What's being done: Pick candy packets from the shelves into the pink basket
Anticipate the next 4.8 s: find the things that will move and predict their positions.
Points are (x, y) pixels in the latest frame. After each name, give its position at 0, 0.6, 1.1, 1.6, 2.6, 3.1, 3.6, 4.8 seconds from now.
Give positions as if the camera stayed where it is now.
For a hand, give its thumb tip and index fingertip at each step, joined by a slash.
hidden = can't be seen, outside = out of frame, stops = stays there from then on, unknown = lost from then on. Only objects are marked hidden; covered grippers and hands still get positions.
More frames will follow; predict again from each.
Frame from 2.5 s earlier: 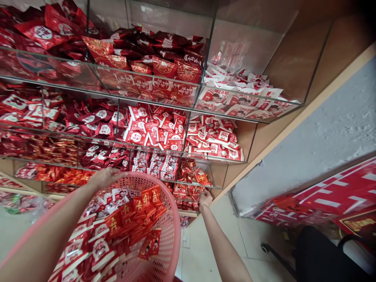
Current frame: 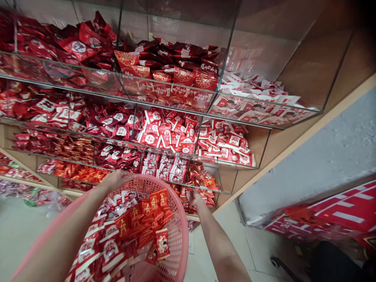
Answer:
pink plastic basket: (119, 234) (118, 236) (116, 242) (116, 243) (118, 239) (117, 240) hidden (117, 247)
red candy packet with gold print: hidden (192, 207) (163, 229) (141, 276) (141, 273) (141, 273) hidden (142, 272)
right hand: (192, 185)/(191, 185) (195, 198)/(196, 202) (171, 220)/(169, 222) (150, 260)/(146, 263) (178, 204)/(175, 208) unknown

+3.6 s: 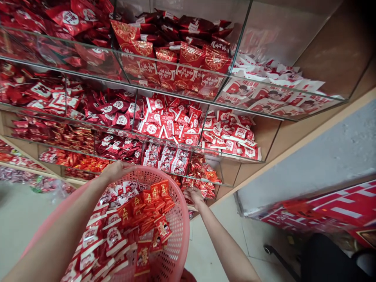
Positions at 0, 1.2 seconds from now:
right hand: (187, 187)/(188, 190) (165, 236)/(164, 242)

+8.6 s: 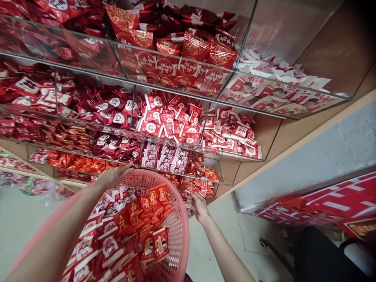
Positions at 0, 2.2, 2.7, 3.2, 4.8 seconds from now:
red and white candy packet: hidden hidden (201, 194) (203, 197) (145, 259)
right hand: (190, 191)/(192, 194) (207, 181)/(206, 182) (201, 187)/(203, 190) (205, 206)/(207, 205) (153, 256)/(153, 258)

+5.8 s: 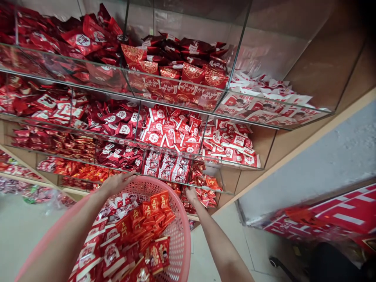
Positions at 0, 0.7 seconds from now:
right hand: (184, 185)/(183, 187) (193, 199)/(195, 200)

